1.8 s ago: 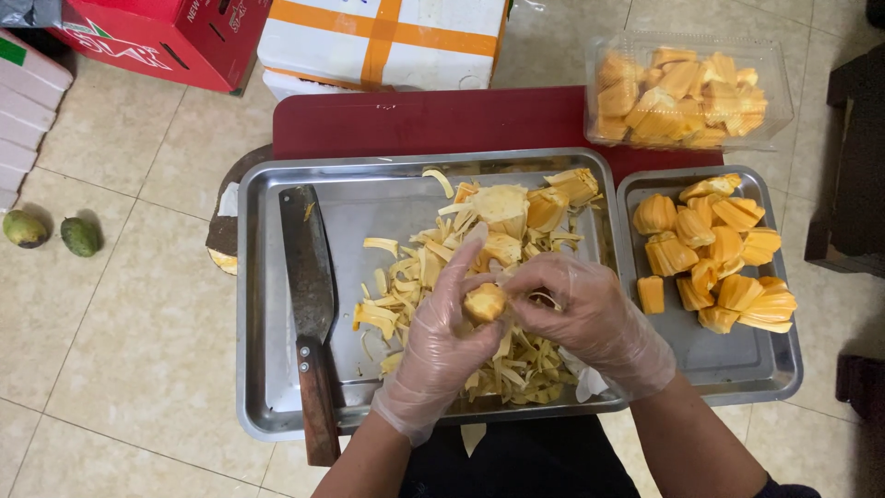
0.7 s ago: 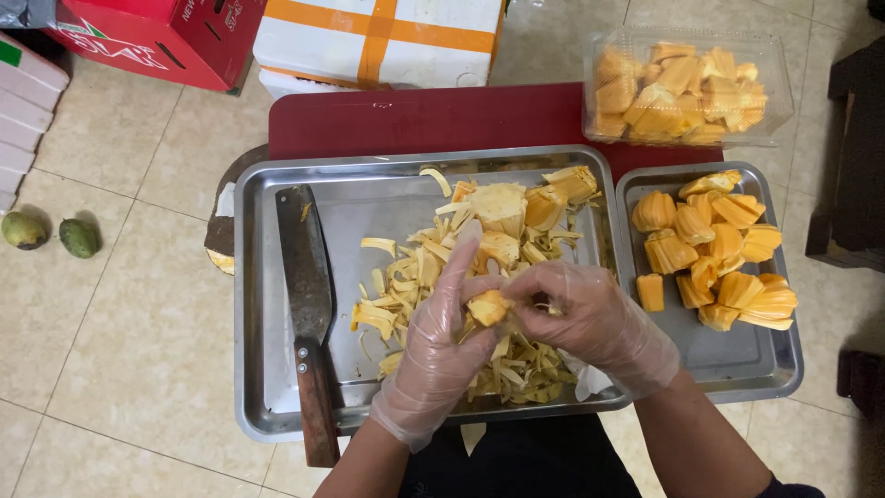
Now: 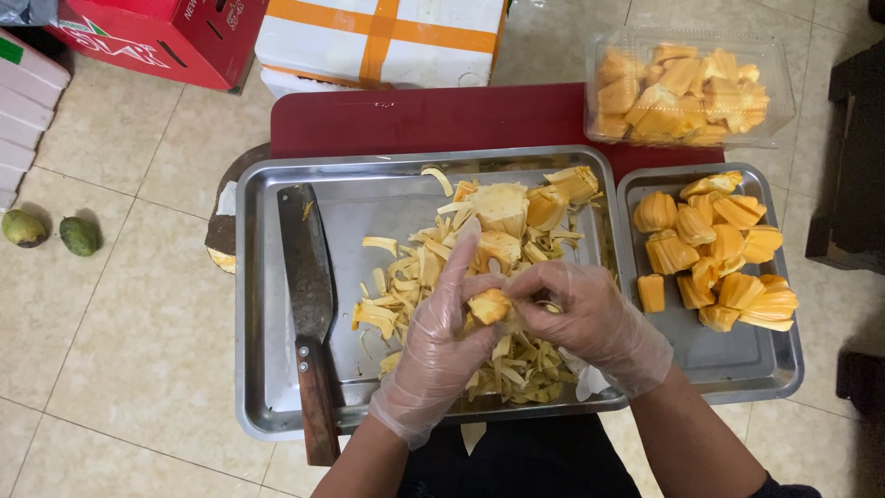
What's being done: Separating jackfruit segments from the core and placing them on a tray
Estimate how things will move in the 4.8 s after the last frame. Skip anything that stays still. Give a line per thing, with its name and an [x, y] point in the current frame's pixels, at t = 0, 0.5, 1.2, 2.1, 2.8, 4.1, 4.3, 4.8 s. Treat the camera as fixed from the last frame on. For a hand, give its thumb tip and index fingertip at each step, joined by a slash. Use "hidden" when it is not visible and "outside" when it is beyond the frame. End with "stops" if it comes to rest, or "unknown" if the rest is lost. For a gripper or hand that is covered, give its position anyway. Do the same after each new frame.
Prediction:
small orange jackfruit pod: [489, 306] [468, 290] [416, 270] [405, 263] [505, 306] [768, 265] [768, 246] [770, 271]
left hand: [500, 329]/[471, 233] [481, 312]/[425, 217] [398, 276]/[391, 220] [381, 269]/[371, 222] [511, 314]/[460, 236] [440, 276]/[416, 221] [434, 273]/[409, 219] [435, 277]/[412, 227]
right hand: [516, 304]/[511, 296] [537, 282]/[531, 278] [527, 288]/[501, 255] [507, 296]/[524, 228] [570, 344]/[580, 270] [777, 276]/[768, 247] [758, 252]/[744, 227] [809, 239]/[798, 216]

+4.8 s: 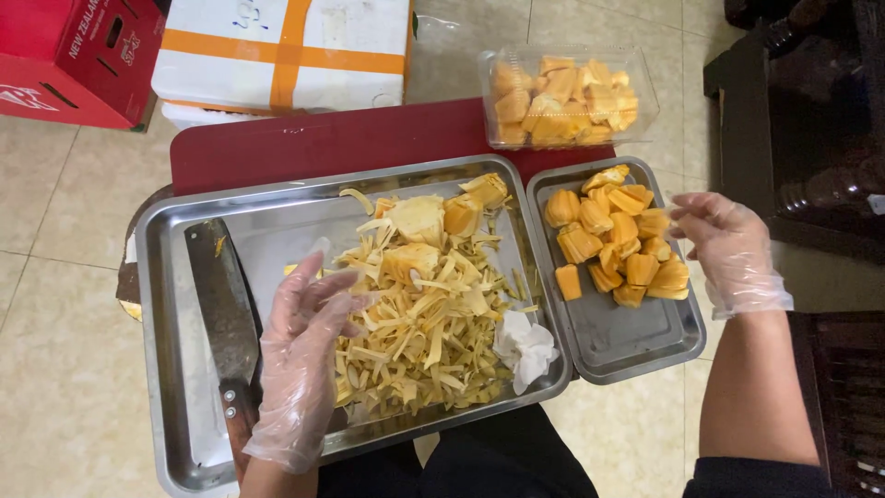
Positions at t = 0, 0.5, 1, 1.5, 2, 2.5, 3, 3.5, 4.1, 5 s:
jackfruit segment with pale fibers and cut seed: [409, 261] [409, 261] [413, 265] [407, 272] [377, 261] [364, 253] [370, 266] [357, 259] [351, 266] [369, 290]
left hand: [350, 302]/[322, 256] [365, 288]/[353, 249] [359, 290]/[346, 257] [397, 249]/[407, 222] [368, 242]/[362, 244] [396, 278]/[329, 233] [394, 285]/[329, 232] [381, 285]/[312, 238] [331, 276]/[348, 245] [358, 302]/[355, 261]
right hand: [684, 221]/[674, 202] [441, 260]/[444, 239] [409, 266]/[424, 250] [415, 265]/[414, 212] [418, 256]/[419, 234] [389, 243]/[399, 218] [402, 260]/[396, 238] [392, 269]/[396, 252] [418, 262]/[425, 275] [396, 298]/[402, 295]

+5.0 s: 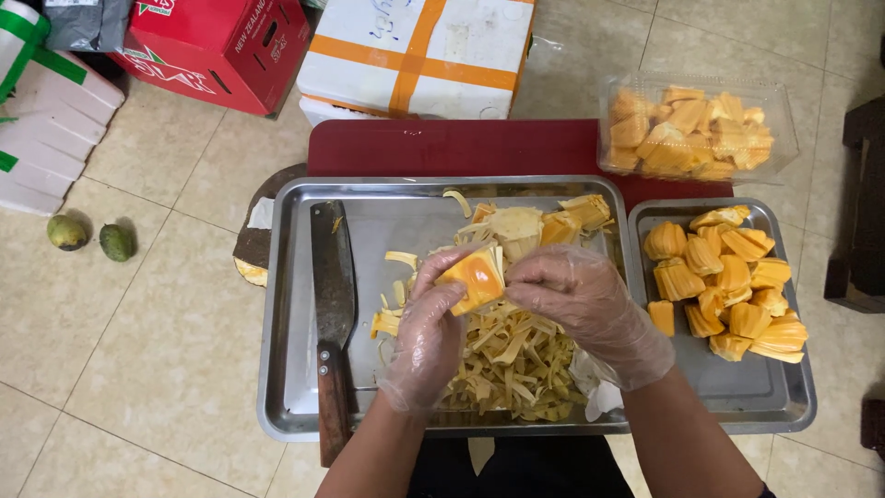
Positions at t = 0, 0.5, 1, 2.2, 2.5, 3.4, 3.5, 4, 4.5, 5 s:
jackfruit segment with pale fibers and cut seed: [473, 279] [480, 282] [492, 322] [492, 312] [490, 308] [503, 286] [507, 291] [469, 261] [485, 267] [506, 279]
pale jackfruit core scrap with fibers: hidden hidden hidden [528, 287] [537, 284] [539, 276] [541, 276] [546, 248] hidden hidden
left hand: [459, 289]/[461, 252] [487, 284]/[481, 263] [481, 305]/[503, 295] [513, 324]/[497, 290] [510, 326]/[487, 290] [521, 309]/[503, 273] [513, 300]/[504, 273] [456, 265]/[460, 242] [464, 261]/[473, 243] [500, 282]/[498, 247]
right hand: [500, 291]/[506, 289] [514, 295]/[514, 297] [543, 233]/[557, 256] [518, 309]/[528, 308] [524, 315]/[535, 309] [529, 292]/[536, 270] [531, 290]/[539, 266] [551, 266]/[556, 247] [540, 275]/[538, 234] [509, 295]/[507, 243]

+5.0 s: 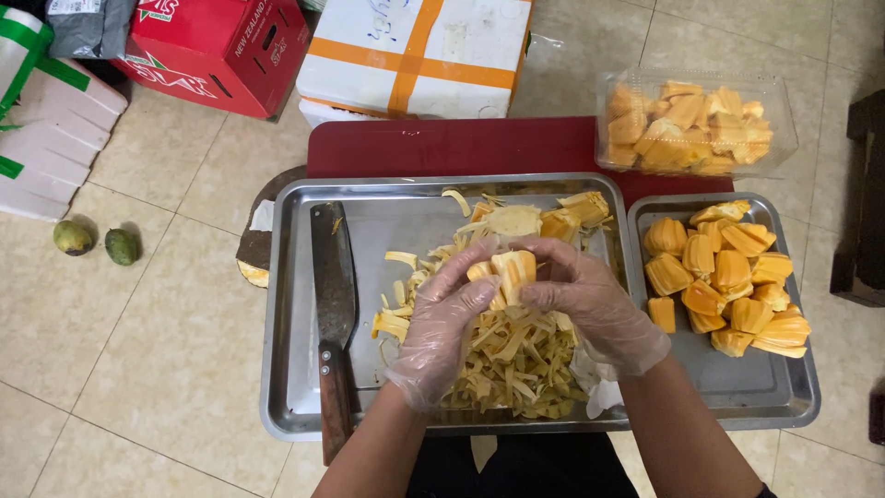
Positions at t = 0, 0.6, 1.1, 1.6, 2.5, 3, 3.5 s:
jackfruit segment with pale fibers and cut seed: [505, 278] [504, 283] [483, 286] [484, 286] [482, 286] [470, 264] [467, 262]
left hand: [499, 281]/[496, 246] [486, 267]/[487, 257] [487, 270]/[480, 262] [493, 269]/[479, 261] [469, 273]/[466, 242] [454, 254]/[451, 223] [457, 256]/[463, 232]
right hand: [508, 294]/[506, 242] [503, 313]/[507, 289] [480, 309]/[490, 293] [482, 305]/[499, 302] [556, 252]/[567, 251] [516, 292]/[511, 277] [549, 285]/[540, 286]

